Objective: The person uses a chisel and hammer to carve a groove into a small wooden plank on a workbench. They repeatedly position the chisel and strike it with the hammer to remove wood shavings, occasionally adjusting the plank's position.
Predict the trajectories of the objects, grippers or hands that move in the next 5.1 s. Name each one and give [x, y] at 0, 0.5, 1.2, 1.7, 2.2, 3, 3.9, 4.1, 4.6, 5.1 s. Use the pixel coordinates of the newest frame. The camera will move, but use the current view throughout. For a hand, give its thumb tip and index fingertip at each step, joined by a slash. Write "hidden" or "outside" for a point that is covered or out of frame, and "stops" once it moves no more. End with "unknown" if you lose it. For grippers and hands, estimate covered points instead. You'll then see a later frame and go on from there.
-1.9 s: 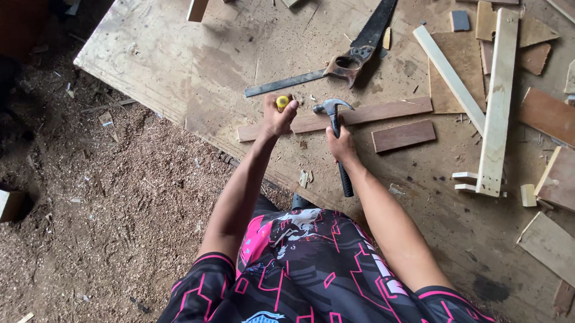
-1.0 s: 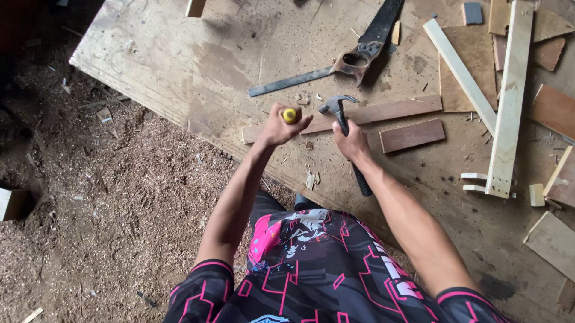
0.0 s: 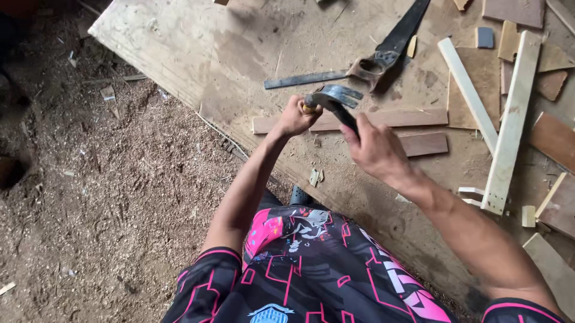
yellow-handled chisel: [306, 110] [300, 110] [275, 142] [294, 119] [304, 114] [310, 111] [312, 106] [315, 105] [312, 110] [310, 96]
black-handled claw hammer: [345, 117] [340, 120] [358, 127] [355, 128] [354, 128] [366, 108] [358, 106] [395, 81] [415, 69] [373, 121]
left hand: [321, 114]/[314, 118] [318, 111]/[315, 115] [290, 131]/[287, 141] [313, 109]/[301, 125] [320, 106]/[313, 122] [324, 106]/[321, 116] [327, 104]/[321, 113] [327, 106]/[321, 114] [326, 108]/[320, 117] [324, 90]/[317, 105]
right hand: [343, 126]/[355, 126] [342, 131]/[347, 131] [348, 130]/[355, 135] [348, 131]/[351, 137] [347, 131]/[350, 137] [365, 122]/[360, 119] [366, 104]/[368, 122] [395, 105]/[394, 118] [406, 99]/[402, 103] [363, 115]/[366, 129]

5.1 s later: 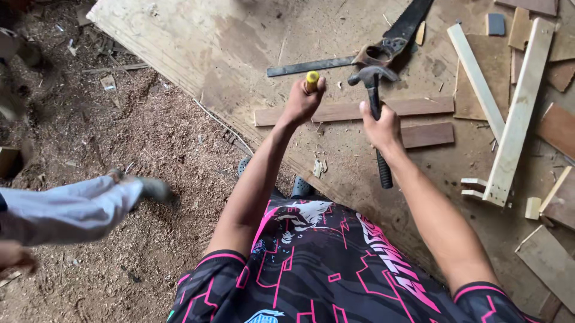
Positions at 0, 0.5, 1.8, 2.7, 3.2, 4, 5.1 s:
yellow-handled chisel: [310, 86] [301, 78] [313, 127] [317, 137] [321, 140] [319, 140] [325, 121]
black-handled claw hammer: [376, 112] [363, 129] [365, 152] [353, 192] [352, 186] [374, 177] [376, 169]
left hand: [324, 80]/[318, 95] [312, 58]/[305, 76] [332, 123]/[317, 133] [331, 147]/[322, 150] [330, 150]/[326, 152] [328, 149]/[325, 150] [332, 132]/[322, 131]
right hand: [364, 106]/[368, 120] [355, 121]/[360, 122] [359, 146]/[358, 157] [346, 196]/[344, 209] [340, 189]/[340, 197] [352, 177]/[357, 185] [367, 181]/[369, 193]

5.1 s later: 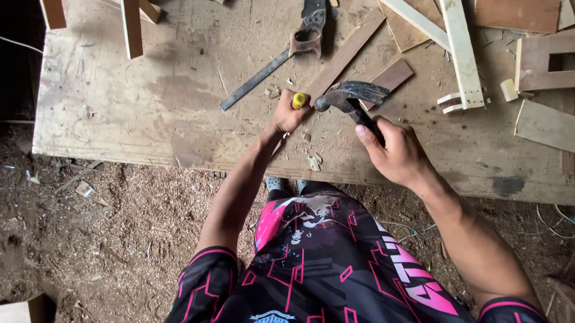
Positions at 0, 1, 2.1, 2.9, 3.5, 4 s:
yellow-handled chisel: [298, 104] [301, 107] [300, 102] [303, 101] [264, 97] [263, 105]
black-handled claw hammer: [361, 117] [358, 116] [344, 94] [353, 86] [356, 91] [344, 104]
left hand: [310, 110]/[300, 114] [320, 108]/[313, 116] [311, 107]/[307, 107] [311, 107]/[308, 106] [264, 81]/[272, 90] [276, 89]/[276, 107]
right hand: [359, 132]/[368, 141] [358, 126]/[364, 133] [345, 99]/[357, 106] [349, 103]/[357, 108] [353, 98]/[361, 110] [338, 104]/[348, 114]

